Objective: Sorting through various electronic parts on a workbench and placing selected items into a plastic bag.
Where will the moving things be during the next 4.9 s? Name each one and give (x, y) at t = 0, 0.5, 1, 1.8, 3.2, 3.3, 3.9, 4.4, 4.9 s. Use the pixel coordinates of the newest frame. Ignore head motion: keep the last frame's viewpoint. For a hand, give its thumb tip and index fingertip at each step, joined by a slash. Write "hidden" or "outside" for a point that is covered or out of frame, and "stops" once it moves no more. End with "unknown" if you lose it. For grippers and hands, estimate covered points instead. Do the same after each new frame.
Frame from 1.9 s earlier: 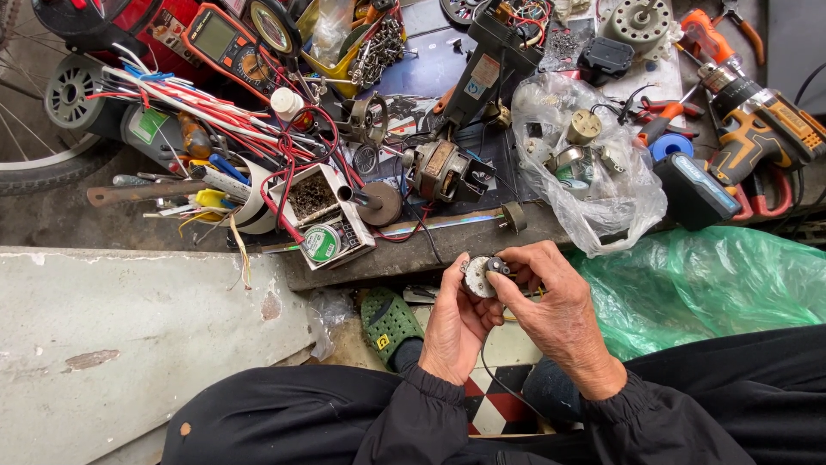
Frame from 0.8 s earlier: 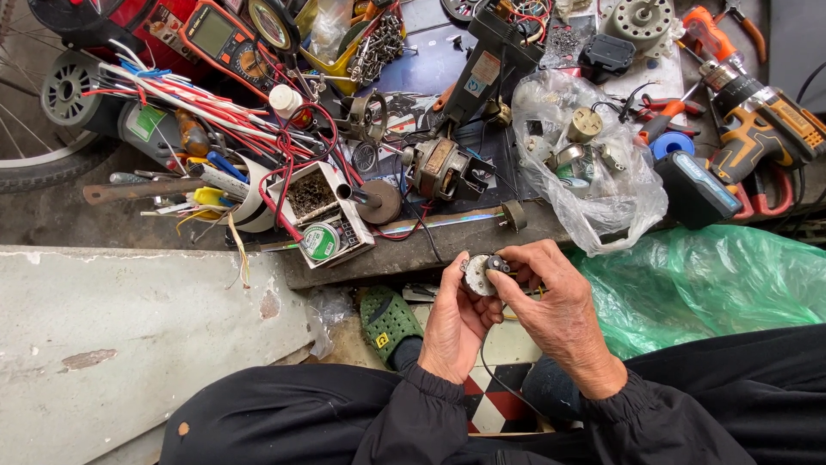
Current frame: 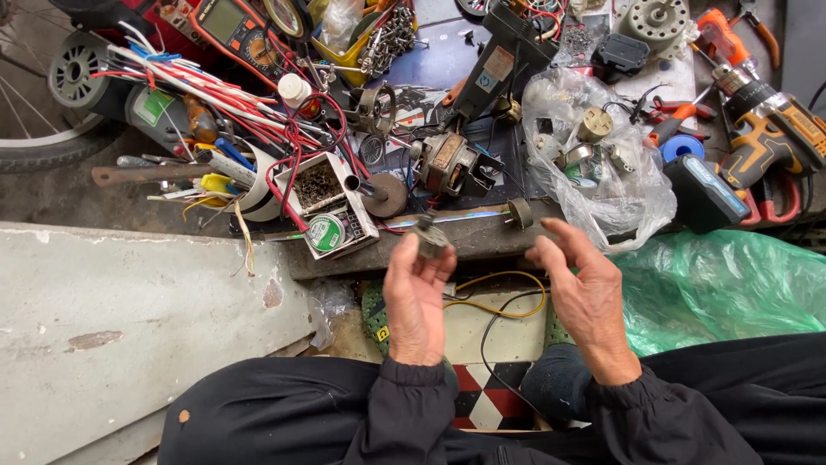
small round silver motor with wire leads: (430, 238) (305, 249) (265, 262) (274, 263) hidden hidden hidden hidden hidden
clear plastic bag of small motors: (598, 159) (598, 159) (598, 159) (598, 159) (599, 137) (610, 138) (598, 146) outside outside
small round brass-coloured motor: (595, 124) (595, 124) (595, 124) (595, 124) (585, 144) (587, 149) (680, 82) stops
thin black wire: (432, 231) (432, 231) (419, 225) (412, 223) hidden hidden hidden hidden hidden
left hand: (410, 238)/(420, 230) (282, 267)/(296, 253) (235, 284)/(260, 270) (251, 274)/(275, 264) (575, 69)/(567, 84) (582, 59)/(568, 80) (634, 270)/(584, 222) outside unknown
right hand: (541, 243)/(539, 221) (446, 267)/(452, 241) (438, 248)/(434, 246) (449, 230)/(446, 217) (622, 142)/(621, 133) (644, 130)/(646, 116) (713, 108)/(699, 115) (694, 258)/(690, 244) outside

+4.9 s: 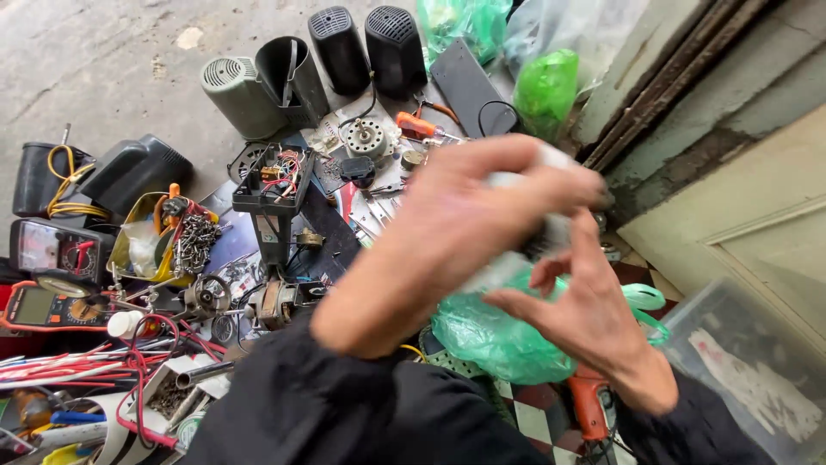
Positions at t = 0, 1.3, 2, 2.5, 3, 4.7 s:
clear plastic bag of small motors: (529, 226) (624, 281) (619, 267) (545, 295) (601, 291) hidden
green plastic bag of metal parts: (503, 333) (523, 333) (540, 297) (520, 301) (549, 307) (478, 300)
left hand: (597, 185)/(592, 207) (453, 301)/(469, 302) (464, 330)/(482, 323) (454, 283)/(464, 278) (475, 296)/(502, 287) (309, 335)/(325, 313)
right hand: (487, 300)/(561, 196) (767, 214)/(748, 230) (681, 248)/(651, 260) (606, 285)/(581, 314) (670, 302)/(648, 305) (314, 270)/(299, 233)

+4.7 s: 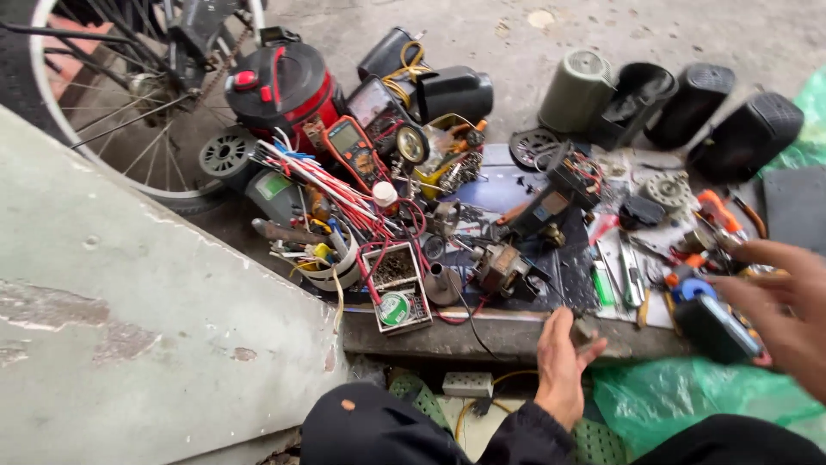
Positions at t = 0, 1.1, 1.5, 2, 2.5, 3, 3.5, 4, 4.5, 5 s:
small round silver motor with wire leads: (582, 335) (545, 344) (618, 386) hidden hidden hidden hidden hidden hidden hidden
green plastic bag of metal parts: (697, 398) (697, 398) (697, 398) (759, 463) (749, 454) (772, 460) outside (768, 438) (719, 409) (671, 408)
metal motor housing bracket: (445, 218) (504, 205) (780, 310) outside outside (765, 463) (758, 451) hidden hidden hidden
left hand: (561, 311)/(566, 303) (534, 320)/(550, 321) (629, 352)/(635, 374) outside/(791, 402) outside/(794, 403) (732, 393)/(738, 405) (794, 437)/(760, 434) (787, 421)/(789, 402) (760, 414)/(769, 382) (753, 406)/(754, 384)
right hand: (670, 275)/(677, 237) (501, 226)/(511, 188) outside/(823, 329) outside outside outside (759, 442)/(766, 440) (727, 436)/(727, 430) outside (735, 448)/(729, 449)

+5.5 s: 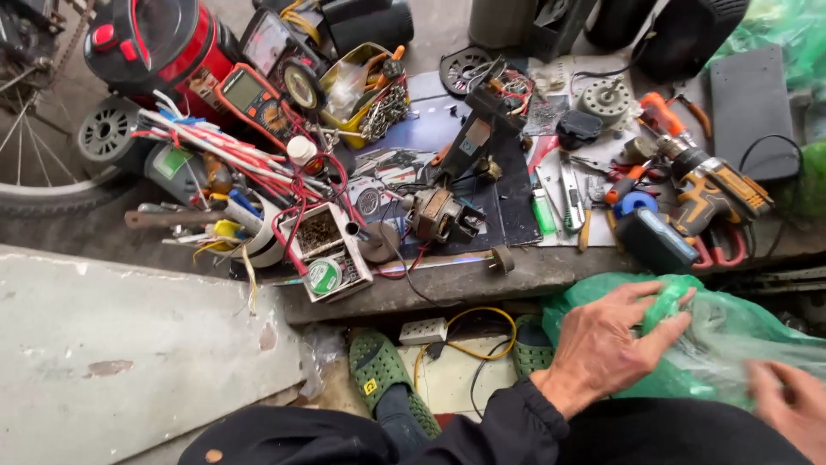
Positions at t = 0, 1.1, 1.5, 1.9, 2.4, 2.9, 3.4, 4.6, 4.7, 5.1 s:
small round silver motor with wire leads: hidden hidden hidden hidden hidden hidden (658, 276) (494, 236) (490, 238) (484, 250)
clear plastic bag of small motors: (736, 351) outside outside outside outside outside outside hidden hidden hidden
green plastic bag of metal parts: (697, 342) outside outside outside outside outside outside hidden hidden hidden
orange and black cordless drill: (703, 194) (703, 194) (703, 194) (703, 194) (703, 194) (703, 194) (703, 194) (720, 185) (724, 181) (731, 189)
left hand: (678, 317)/(682, 290) outside outside unknown
right hand: (750, 359)/(761, 366) outside outside outside outside outside (760, 394)/(744, 367) (663, 218)/(687, 194) (664, 174)/(678, 162) (668, 157)/(651, 164)

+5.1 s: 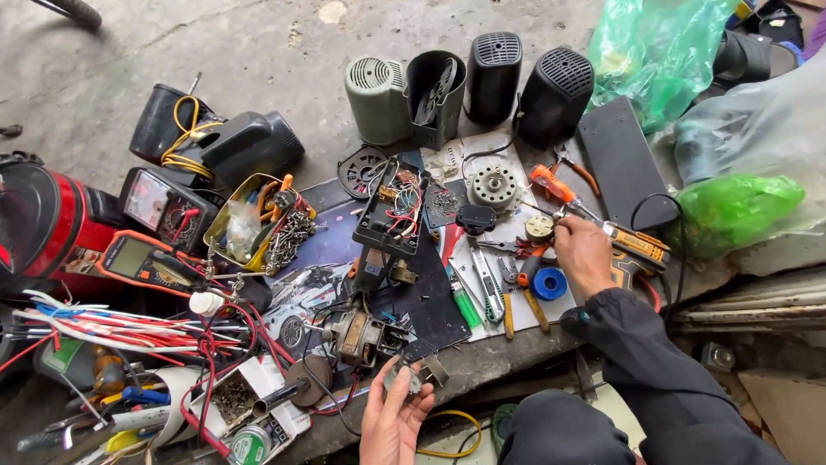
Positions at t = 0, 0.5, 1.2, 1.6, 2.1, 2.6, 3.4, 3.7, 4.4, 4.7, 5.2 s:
small round silver motor with wire leads: (405, 380) (418, 378) (425, 373) (390, 382) (342, 436) (343, 453) (361, 457) outside (368, 463) outside outside
orange and black cordless drill: (625, 254) (625, 254) (625, 254) (620, 255) (612, 276) stops
small black plastic cover: (476, 218) (476, 218) (484, 220) (511, 226) stops
left hand: (403, 370)/(397, 361) (415, 369)/(409, 356) (421, 366)/(416, 355) (376, 383)/(373, 367) (308, 456)/(327, 413) outside/(328, 427) (340, 461)/(351, 442) (336, 464)/(354, 447) (349, 460)/(366, 449) (351, 455)/(365, 456) outside/(382, 425)
right hand: (563, 228)/(552, 232) (541, 219)/(542, 203) (489, 234)/(499, 219) (548, 235)/(563, 211) (554, 330)/(550, 331) (563, 329)/(558, 329) outside/(374, 453) outside outside/(381, 433) outside outside

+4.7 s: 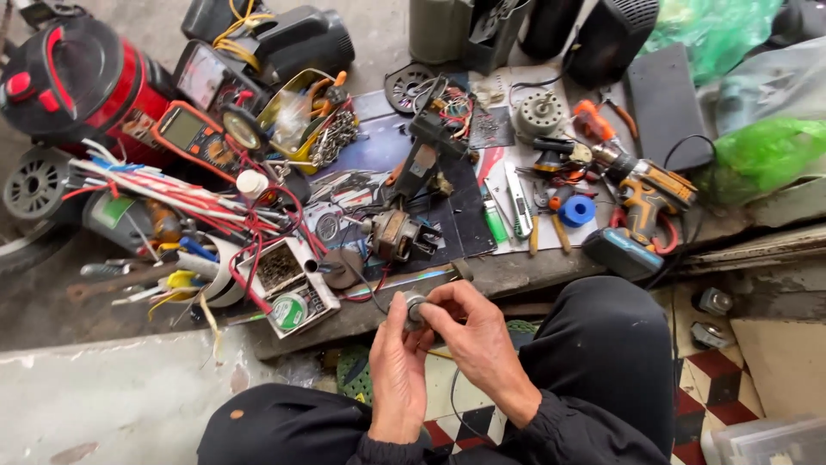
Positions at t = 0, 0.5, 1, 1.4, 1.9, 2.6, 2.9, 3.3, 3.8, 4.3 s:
small round silver motor with wire leads: (413, 310) (426, 325) (445, 321) (423, 337) (426, 339) (429, 361) (437, 364) (434, 365) (432, 358) (398, 339)
left hand: (398, 299)/(407, 306) (410, 310)/(424, 285) (435, 307)/(445, 308) (404, 303)/(414, 301) (409, 306)/(420, 304) (442, 314)/(446, 308) (454, 323)/(457, 316) (448, 320)/(450, 314) (442, 316)/(445, 308) (371, 307)/(372, 300)
right hand: (423, 307)/(426, 314) (427, 308)/(425, 316) (454, 295)/(451, 305) (459, 295)/(457, 303) (440, 309)/(436, 312) (456, 309)/(452, 307) (484, 293)/(479, 301) (458, 311)/(456, 306) (454, 299)/(455, 309) (533, 270)/(544, 199)

